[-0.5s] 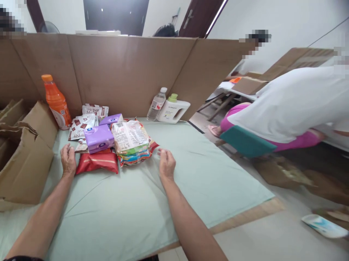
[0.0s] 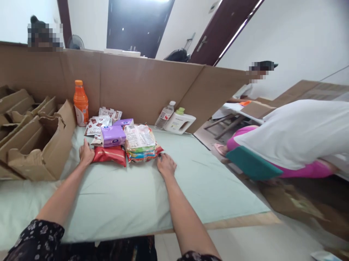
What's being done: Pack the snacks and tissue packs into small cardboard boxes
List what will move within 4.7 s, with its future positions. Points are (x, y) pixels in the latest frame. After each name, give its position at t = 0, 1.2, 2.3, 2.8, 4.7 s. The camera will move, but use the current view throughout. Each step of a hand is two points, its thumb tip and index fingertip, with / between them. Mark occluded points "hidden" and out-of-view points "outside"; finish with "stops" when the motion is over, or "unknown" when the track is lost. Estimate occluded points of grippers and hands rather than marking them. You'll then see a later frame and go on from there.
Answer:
left hand: (96, 145)/(91, 141) (77, 197)/(78, 184) (100, 218)/(102, 199) (64, 199)/(64, 184) (62, 190)/(71, 161)
right hand: (159, 157)/(157, 153) (200, 184)/(201, 175) unknown

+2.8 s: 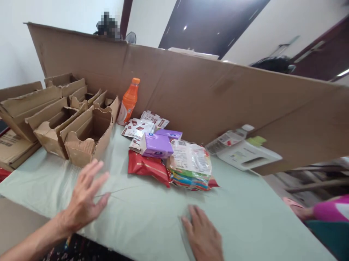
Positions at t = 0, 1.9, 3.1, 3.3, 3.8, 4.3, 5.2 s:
colorful clear snack bag: (190, 164) (190, 164) (223, 162) (213, 169) (173, 196) (155, 201) (183, 208)
small cardboard box: (89, 136) (89, 136) (155, 204) (153, 200) (158, 201) (159, 201) (158, 198)
left hand: (104, 190)/(110, 177) (114, 185)/(122, 155) (152, 245)/(153, 202) (132, 211)/(141, 202) (133, 202)/(135, 206) (126, 201)/(144, 199) (140, 200)/(155, 192)
right hand: (188, 217)/(189, 208) (185, 252)/(187, 224) (241, 164)/(236, 165) unknown

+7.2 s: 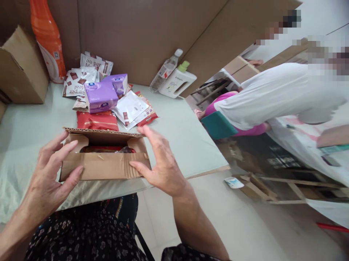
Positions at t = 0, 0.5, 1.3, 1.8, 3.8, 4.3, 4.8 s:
small cardboard box: (105, 158) (106, 157) (106, 157) (116, 167) (213, 83) (190, 101) (190, 101)
left hand: (78, 164)/(77, 140) (78, 164)/(88, 154) (76, 163)/(87, 156) (92, 175)/(103, 162) (113, 173)/(120, 160) (115, 185)/(114, 166) (23, 101)/(12, 80)
right hand: (132, 160)/(139, 128) (127, 181)/(121, 157) (123, 187)/(106, 155) (141, 189)/(122, 163) (197, 90)/(198, 91) unknown

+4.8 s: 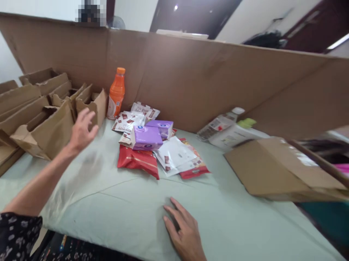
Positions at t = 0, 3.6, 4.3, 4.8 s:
small cardboard box: (93, 106) (93, 106) (123, 182) (136, 188)
purple tissue pack: (147, 138) hidden (160, 206) (168, 200)
left hand: (96, 128)/(96, 115) (154, 210)/(142, 136) (100, 207)/(108, 214) (109, 208)/(114, 213)
right hand: (165, 216)/(164, 208) (201, 214)/(211, 90) (169, 211)/(148, 174) (170, 203)/(153, 178)

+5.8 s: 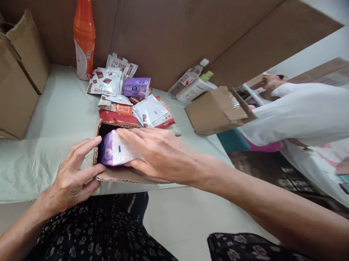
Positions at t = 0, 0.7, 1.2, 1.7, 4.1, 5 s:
small cardboard box: (131, 156) (132, 149) (134, 144) (134, 140) hidden (134, 144)
purple tissue pack: (121, 149) (112, 143) (127, 141) stops
purple tissue pack: (136, 88) (136, 88) (136, 88) (136, 88) hidden (179, 133)
left hand: (92, 168)/(105, 170) (95, 163)/(105, 164) (96, 159)/(106, 160) (95, 158)/(105, 159) unknown
right hand: (127, 156)/(118, 140) (108, 154)/(101, 133) (149, 141)/(142, 147) (170, 131)/(162, 138) unknown

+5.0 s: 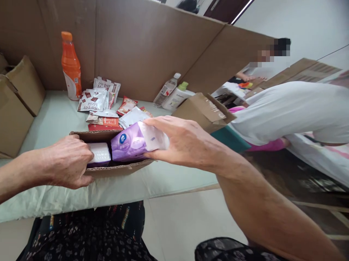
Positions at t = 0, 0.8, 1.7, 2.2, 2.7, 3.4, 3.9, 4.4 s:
small cardboard box: (112, 154) (110, 153) (111, 155) (112, 154) (114, 151) (110, 154) (104, 152) (159, 159)
purple tissue pack: (137, 141) (123, 148) (123, 148) (123, 148) (123, 148) (123, 148) hidden hidden
left hand: (88, 174)/(79, 170) (90, 172)/(85, 170) (78, 163)/(83, 160) (78, 162)/(82, 158) (79, 167)/(84, 164) (81, 156)/(76, 133) (76, 157)/(87, 146) (121, 166)/(128, 148)
right hand: (145, 151)/(139, 132) (163, 147)/(158, 147) (148, 137)/(144, 136) (146, 140)/(144, 136) (134, 139)/(127, 128) (133, 153)/(130, 131) (125, 168)/(119, 150) (180, 179)/(179, 166)

